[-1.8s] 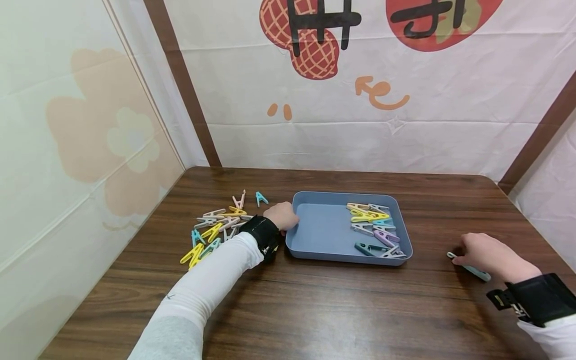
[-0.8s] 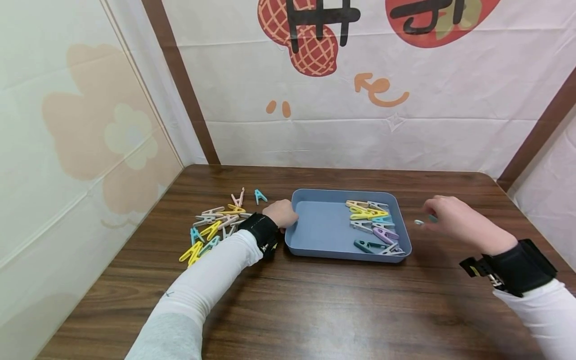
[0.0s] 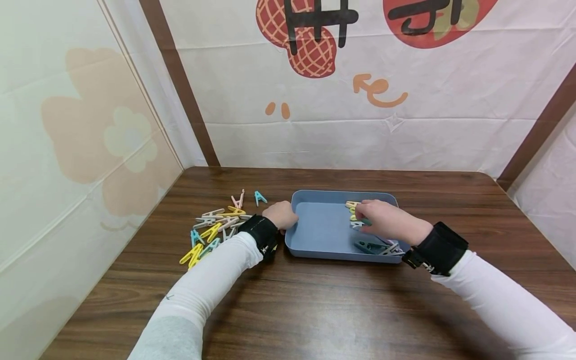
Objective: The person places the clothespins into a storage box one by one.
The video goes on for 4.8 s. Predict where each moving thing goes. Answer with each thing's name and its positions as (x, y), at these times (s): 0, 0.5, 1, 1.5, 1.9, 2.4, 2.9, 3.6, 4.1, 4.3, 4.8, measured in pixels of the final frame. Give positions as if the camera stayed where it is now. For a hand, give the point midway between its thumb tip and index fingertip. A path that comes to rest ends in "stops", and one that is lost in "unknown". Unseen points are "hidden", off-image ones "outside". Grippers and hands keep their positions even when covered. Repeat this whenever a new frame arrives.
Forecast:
light green clothespin: (360, 225) (357, 236) (357, 235) (368, 238) stops
left hand: (280, 220) (280, 220) (280, 220) (280, 220) (280, 220) (280, 220) (280, 220) (270, 199) (248, 190) (252, 192) (249, 199)
right hand: (347, 227) (341, 235) (344, 236) (359, 214) (381, 209) (384, 220) stops

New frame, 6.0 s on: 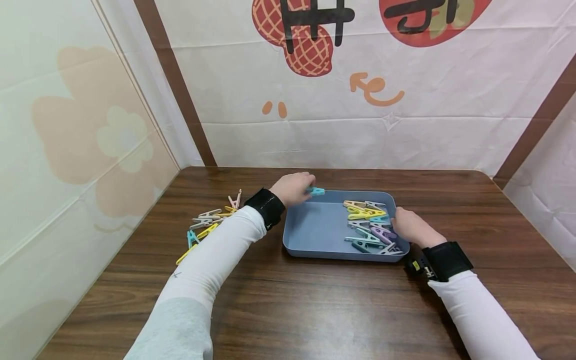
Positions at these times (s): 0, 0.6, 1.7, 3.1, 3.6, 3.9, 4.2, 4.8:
small turquoise clothespin: (315, 191) (306, 206) stops
pink clothespin: (235, 201) (235, 201) (235, 201) hidden (243, 191) (249, 186) (264, 178) (303, 181)
left hand: (299, 192) (290, 204) (293, 201) (226, 194) (229, 190) (235, 184) (250, 178) (290, 180)

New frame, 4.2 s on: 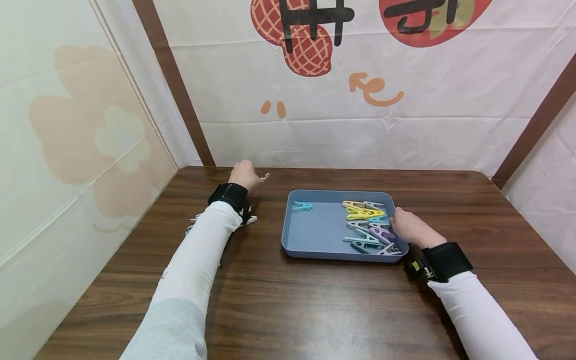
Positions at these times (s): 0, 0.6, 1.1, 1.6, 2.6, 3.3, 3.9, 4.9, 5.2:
pink clothespin: (263, 178) (302, 182) (315, 206) (311, 221) (312, 219) (306, 216) stops
left hand: (249, 179) (289, 181) (303, 203) (298, 218) (302, 217) (295, 205) (250, 198) (231, 223) (230, 224)

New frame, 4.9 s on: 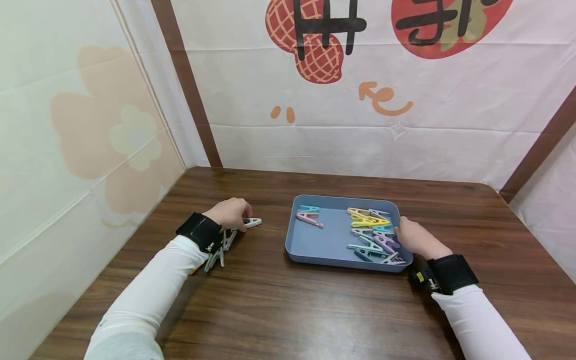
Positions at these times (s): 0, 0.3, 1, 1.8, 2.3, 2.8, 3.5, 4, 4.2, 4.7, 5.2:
white clothespin: (250, 222) (250, 222) (272, 203) (314, 223) stops
left hand: (236, 224) (236, 224) (262, 204) (299, 224) (299, 231) (299, 230) (290, 212) (240, 210) (227, 209) (220, 207) (219, 212)

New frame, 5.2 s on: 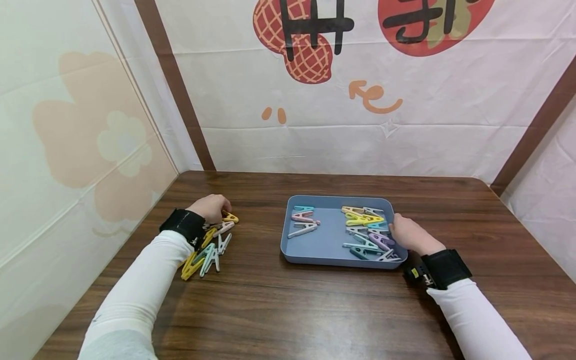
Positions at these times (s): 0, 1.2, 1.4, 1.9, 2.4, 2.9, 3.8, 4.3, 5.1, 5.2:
orange-yellow clothespin: (229, 218) (274, 198) (289, 204) (309, 227) (310, 241) (307, 239) (305, 236) stops
left hand: (213, 216) (259, 200) (274, 207) (291, 230) (294, 243) (291, 241) (291, 238) (249, 212) (206, 216) (205, 216)

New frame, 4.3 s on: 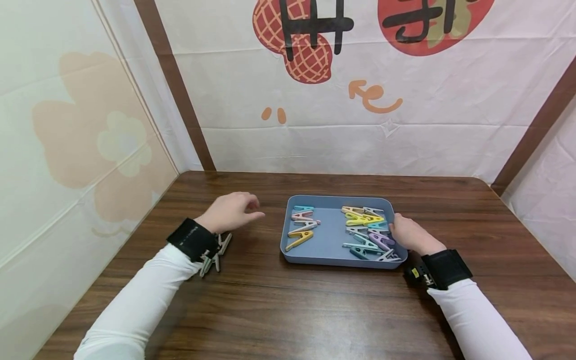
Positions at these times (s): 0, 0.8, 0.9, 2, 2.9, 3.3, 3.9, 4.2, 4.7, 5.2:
pale beige clothespin: (208, 216) (212, 215) (212, 215) (236, 206) (297, 221) (312, 242) (313, 254) (310, 253) (308, 249) (303, 249)
left hand: (249, 212) (206, 216) (205, 216) (226, 202) (291, 223) (297, 241) (297, 251) (296, 250) (293, 249) (279, 222)

